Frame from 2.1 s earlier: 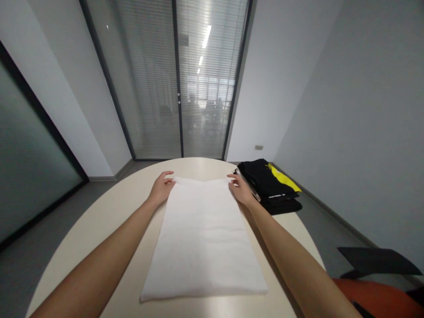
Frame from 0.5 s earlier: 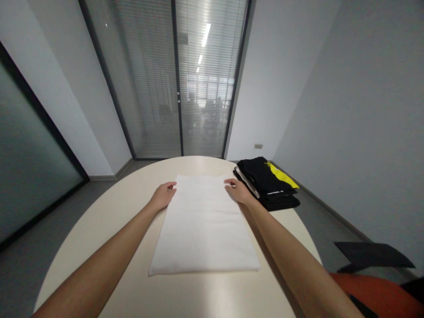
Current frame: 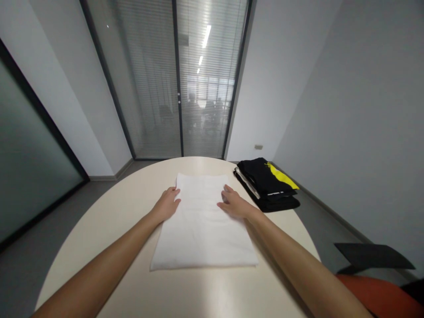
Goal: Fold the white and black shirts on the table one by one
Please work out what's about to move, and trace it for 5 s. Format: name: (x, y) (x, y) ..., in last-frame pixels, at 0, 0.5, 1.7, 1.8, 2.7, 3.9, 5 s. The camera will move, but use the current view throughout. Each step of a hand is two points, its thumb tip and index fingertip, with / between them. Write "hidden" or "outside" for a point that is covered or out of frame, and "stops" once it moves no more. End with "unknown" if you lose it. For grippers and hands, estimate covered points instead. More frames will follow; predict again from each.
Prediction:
white shirt: (202, 219) (204, 203) (205, 206) (205, 209) (203, 218) (204, 242) (203, 228)
left hand: (179, 200)/(182, 193) (183, 189)/(180, 175) (167, 238)/(177, 219) (164, 244)/(176, 225) (179, 219)/(182, 202) (174, 193)/(170, 200) (183, 180)/(178, 180)
right hand: (219, 204)/(221, 203) (223, 186)/(220, 177) (249, 239)/(233, 209) (250, 244)/(233, 213) (233, 210)/(232, 210) (230, 191)/(231, 198) (222, 183)/(224, 181)

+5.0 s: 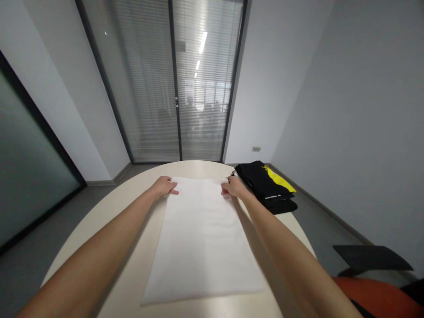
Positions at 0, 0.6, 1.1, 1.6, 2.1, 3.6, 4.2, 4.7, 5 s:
white shirt: (201, 234) (202, 227) (203, 240) (203, 239) (202, 238) (203, 235) (202, 225) stops
left hand: (181, 185)/(176, 185) (164, 213)/(166, 205) (159, 263)/(163, 251) (156, 264)/(163, 250) (162, 221)/(168, 209) (172, 212)/(173, 206) (173, 204)/(175, 198) (176, 202)/(175, 197) (176, 197)/(175, 197)
right hand: (220, 188)/(222, 185) (241, 210)/(244, 200) (253, 265)/(247, 247) (254, 262)/(246, 249) (238, 219)/(234, 207) (231, 210)/(227, 205) (228, 203)/(227, 200) (231, 200)/(229, 198) (234, 192)/(229, 195)

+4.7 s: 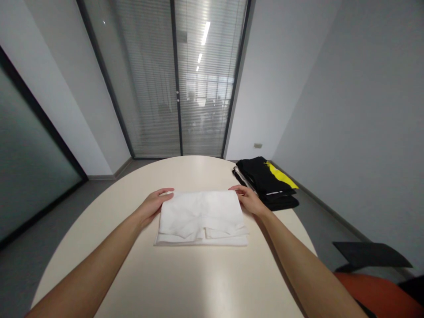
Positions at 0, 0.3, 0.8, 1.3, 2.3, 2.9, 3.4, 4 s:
left hand: (176, 194)/(175, 190) (175, 190)/(174, 190) (189, 199)/(189, 184) (196, 229)/(199, 203) (186, 247)/(198, 213) (187, 247)/(199, 212) (177, 241)/(200, 216) (175, 240)/(184, 231)
right hand: (231, 194)/(230, 192) (234, 186)/(229, 189) (223, 192)/(221, 187) (201, 223)/(201, 199) (221, 236)/(217, 227) (219, 229)/(217, 227) (217, 243)/(207, 231) (215, 249)/(214, 232)

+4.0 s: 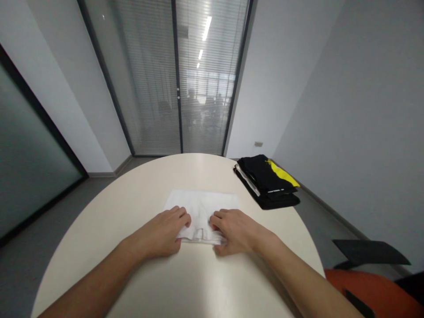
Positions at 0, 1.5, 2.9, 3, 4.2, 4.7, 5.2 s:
white shirt: (201, 216) (203, 206) (205, 206) (205, 206) (204, 205) (205, 230) (208, 228)
left hand: (178, 239)/(187, 230) (187, 208)/(185, 209) (202, 215)/(207, 204) (197, 197)/(199, 187) (177, 193)/(173, 198) (187, 195)/(187, 193) (190, 189)/(193, 181)
right hand: (218, 248)/(216, 231) (218, 216)/(221, 218) (217, 199)/(218, 186) (217, 200)/(218, 186) (231, 190)/(234, 181) (233, 208)/(234, 215) (210, 193)/(211, 200)

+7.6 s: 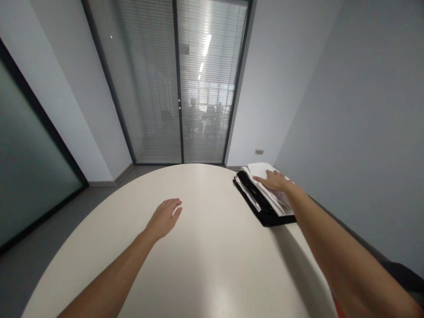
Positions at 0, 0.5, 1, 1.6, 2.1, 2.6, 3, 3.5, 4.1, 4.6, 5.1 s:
white shirt: (273, 185) (282, 185) (283, 185) (279, 187) stops
left hand: (181, 208)/(182, 203) (181, 208)/(183, 203) (180, 208)/(183, 203) (180, 209)/(183, 204) (180, 209)/(183, 204) (184, 214)/(185, 202) (190, 217)/(188, 202) stops
right hand: (253, 177)/(265, 172) (253, 182)/(259, 181) (257, 172)/(260, 175) (250, 184)/(250, 184) (241, 186)/(251, 176) (207, 210)/(212, 198) (207, 213)/(212, 198) (207, 213)/(212, 199) (207, 213)/(212, 199) (248, 186)/(248, 184) (265, 179)/(264, 184)

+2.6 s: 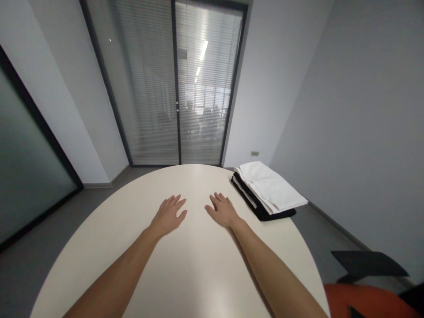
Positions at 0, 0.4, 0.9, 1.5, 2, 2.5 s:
right hand: (206, 207)/(210, 196) (206, 209)/(211, 196) (206, 209)/(211, 196) (206, 209)/(211, 197) (244, 183)/(244, 182) (259, 177)/(258, 182)

